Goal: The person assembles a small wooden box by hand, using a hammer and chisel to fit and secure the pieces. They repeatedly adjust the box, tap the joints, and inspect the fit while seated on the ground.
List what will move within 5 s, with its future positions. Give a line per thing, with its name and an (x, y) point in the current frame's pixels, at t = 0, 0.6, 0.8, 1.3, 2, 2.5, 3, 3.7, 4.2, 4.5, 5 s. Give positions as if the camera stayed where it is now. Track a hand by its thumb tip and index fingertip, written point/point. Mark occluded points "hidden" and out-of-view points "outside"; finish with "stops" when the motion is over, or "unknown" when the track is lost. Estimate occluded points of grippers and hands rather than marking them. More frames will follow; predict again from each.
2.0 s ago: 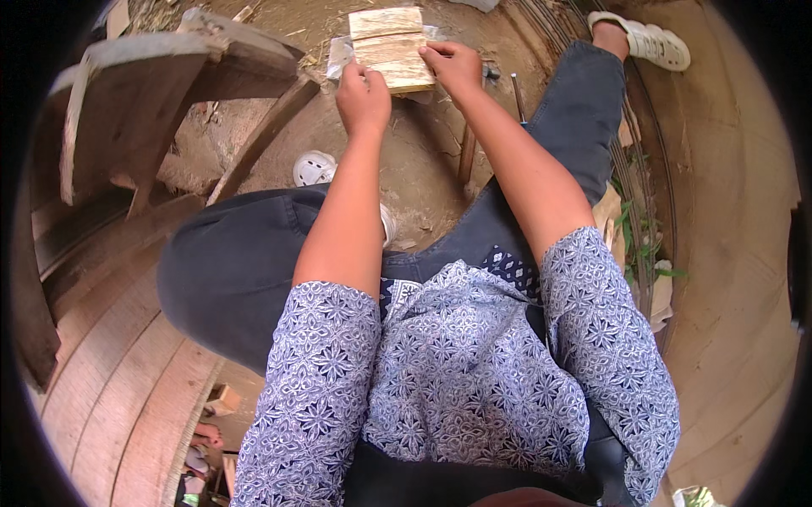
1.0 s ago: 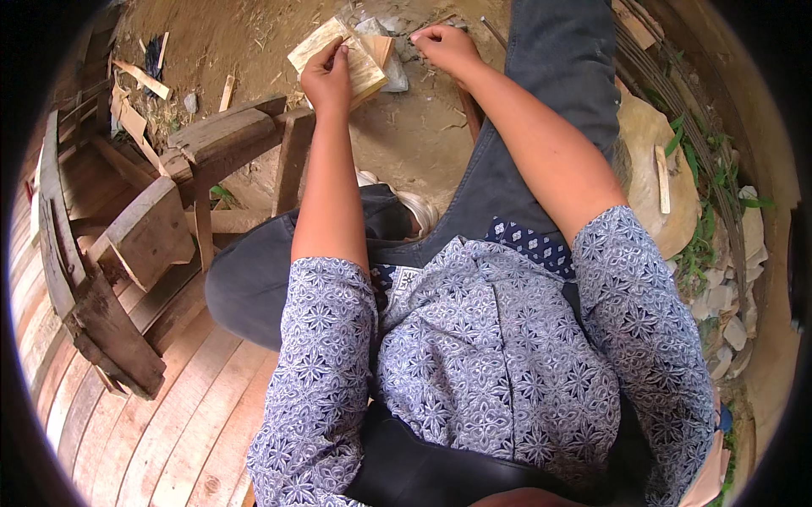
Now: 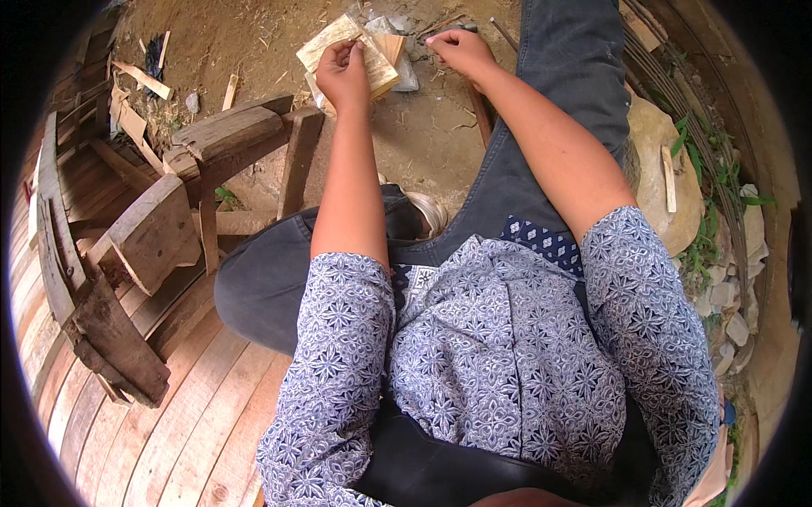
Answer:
small metal nail: hidden hidden hidden hidden hidden hidden hidden hidden (52, 322) hidden (209, 20)
right hand: (426, 42)/(433, 45) (435, 42)/(441, 44) (438, 44)/(443, 45) (489, 49)/(499, 47) (479, 76)/(485, 72) (470, 82)/(478, 79) (469, 80)/(478, 78) (464, 79)/(476, 79) (459, 75)/(468, 76) (450, 73)/(459, 74) (432, 83)/(448, 87)

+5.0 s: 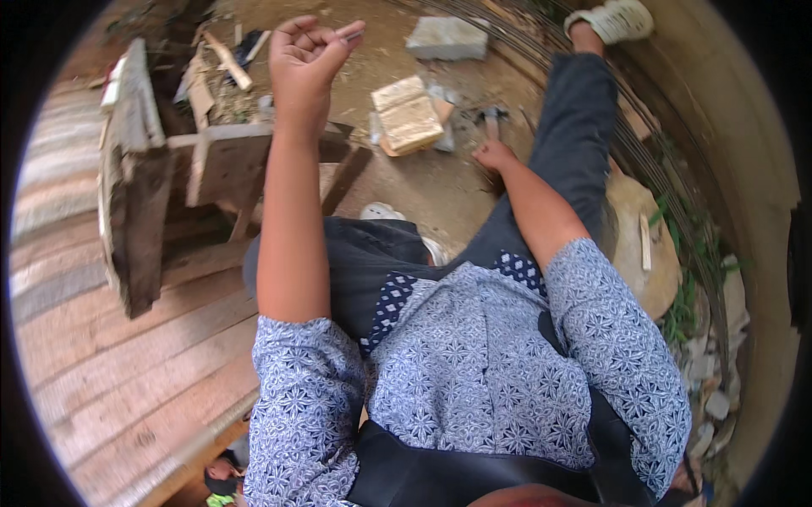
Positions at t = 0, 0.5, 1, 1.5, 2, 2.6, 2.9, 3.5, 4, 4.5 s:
small metal nail: (353, 35) (426, 96) (427, 99) (426, 99) (423, 99) (424, 98) (425, 99) (426, 99) (434, 100) (437, 99)
left hand: (344, 39)/(314, 18) (424, 100)/(423, 94) (424, 103)/(424, 99) (428, 103)/(423, 100) (423, 102)/(417, 102) (424, 102)/(419, 102) (425, 102)/(419, 103) (428, 103)/(423, 102) (436, 102)/(432, 103) (436, 103)/(433, 103)
right hand: (470, 153)/(482, 160) (477, 159)/(485, 166) (480, 157)/(490, 166) (481, 157)/(488, 165) (486, 151)/(493, 160) (494, 151)/(515, 142) (496, 153)/(515, 144) (497, 155)/(513, 146) (507, 135)/(517, 136) (495, 128)/(492, 132)

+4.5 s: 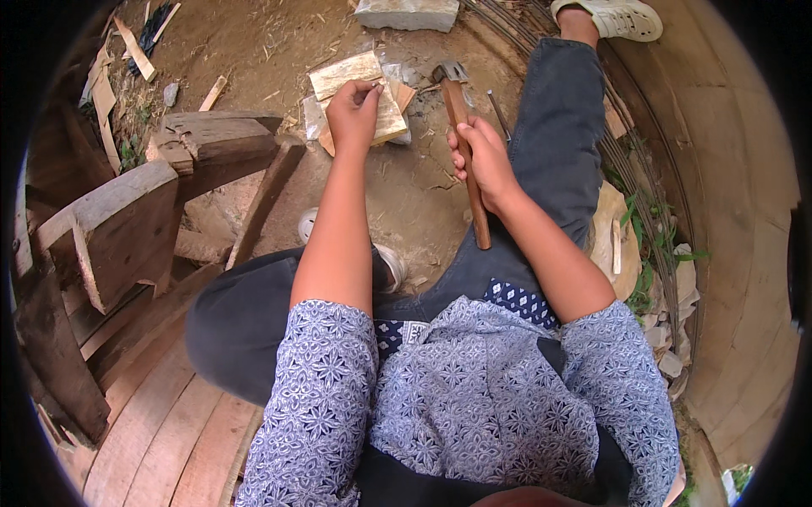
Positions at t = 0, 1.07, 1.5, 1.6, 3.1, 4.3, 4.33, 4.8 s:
claw hammer with wooden handle: (463, 137) (463, 147) (460, 144) (459, 144) (418, 112) (424, 128) (423, 126) (436, 132)
left hand: (378, 88)/(374, 88) (378, 93)/(375, 88) (378, 90)/(376, 86) (378, 90)/(376, 85) (385, 91)/(382, 88) (388, 90)/(382, 86) (387, 90)/(381, 86) (385, 96)/(361, 69)
right hand: (460, 125)/(454, 128) (459, 131)/(453, 135) (456, 130)/(449, 130) (455, 130)/(447, 132) (420, 119)/(405, 99) (414, 122)/(408, 108) (413, 123)/(407, 108) (426, 128)/(422, 111)

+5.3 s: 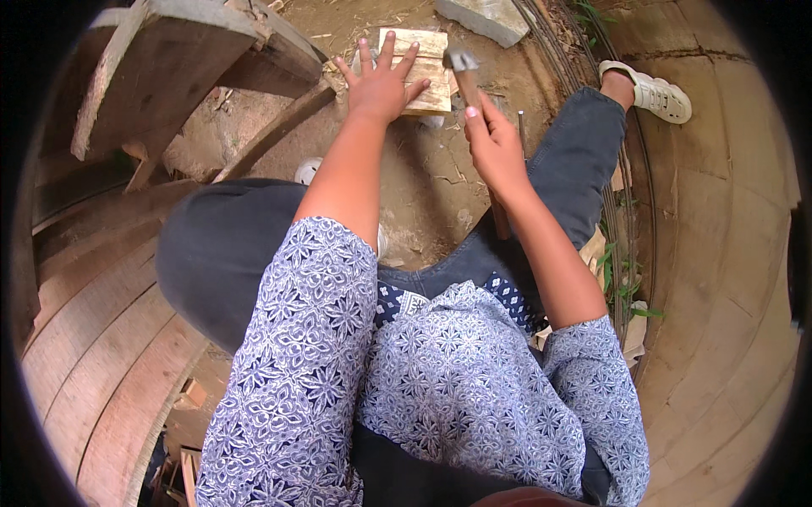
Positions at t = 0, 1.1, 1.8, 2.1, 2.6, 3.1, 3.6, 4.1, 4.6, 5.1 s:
small wooden box: hidden hidden hidden (414, 69) (423, 68) (417, 70) (419, 70) (421, 70) (415, 66) (411, 43)
claw hammer with wooden handle: (478, 120) (473, 117) (480, 113) (501, 90) (472, 114) (513, 88) (503, 99) (474, 128) (497, 140) (489, 126)
right hand: (468, 111)/(467, 92) (474, 101)/(477, 78) (476, 93)/(471, 92) (485, 92)/(489, 70) (471, 91)/(472, 82) (507, 74)/(490, 79) (488, 92)/(487, 78) (470, 106)/(467, 116) (509, 116)/(497, 117) (504, 101)/(487, 102)

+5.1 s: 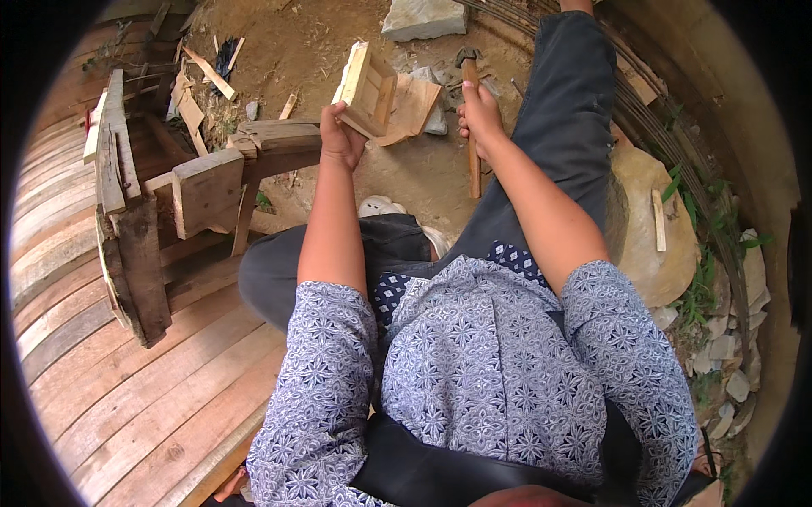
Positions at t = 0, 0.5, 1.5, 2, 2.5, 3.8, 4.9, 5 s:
small wooden box: (365, 90) (379, 81) hidden hidden hidden hidden (401, 91) (401, 92)
claw hammer with wooden handle: (472, 112) (474, 113) (450, 102) (447, 95) (459, 55) (461, 70) (435, 84) (449, 123)
left hand: (341, 101)/(359, 87) (404, 117)/(375, 71) unknown
right hand: (466, 85)/(459, 93) (465, 84)/(461, 96) (433, 98)/(443, 94) (436, 101)/(442, 90) (413, 31)/(422, 32) (438, 67)/(453, 58) (418, 100)/(418, 82) (439, 120)/(439, 104)

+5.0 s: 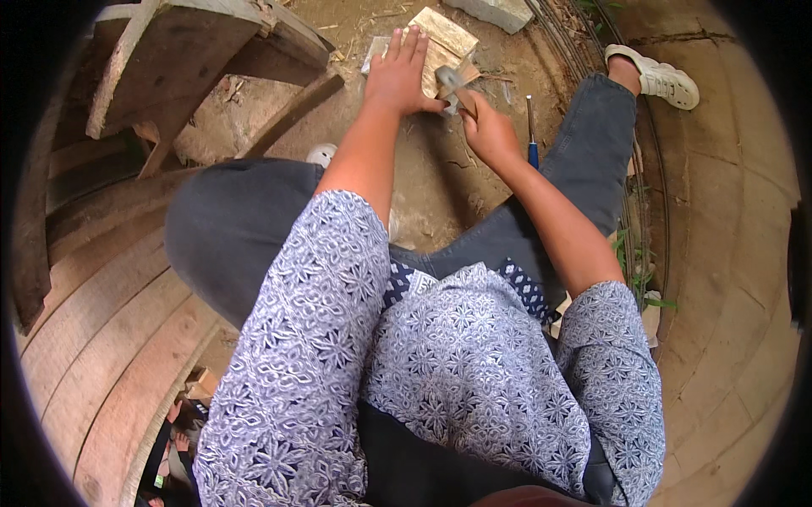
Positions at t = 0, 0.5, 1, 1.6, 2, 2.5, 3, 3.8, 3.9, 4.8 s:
small wooden box: (429, 51) (428, 51) (434, 53) (446, 30) (456, 61) (420, 65) (412, 71) (410, 60) (408, 56) (420, 49)
claw hammer with wooden handle: (472, 112) (491, 82) (486, 113) (520, 101) (534, 99) (485, 110) (490, 115) (484, 120) (483, 115) (490, 115)
right hand: (465, 104)/(472, 88) (472, 83)/(476, 64) (476, 111)/(481, 102) (540, 69)/(517, 66) (525, 72)/(520, 62) (461, 88)/(474, 88) (480, 88)/(484, 93) (475, 94)/(474, 98) (475, 93)/(473, 97) (490, 86)/(485, 90)

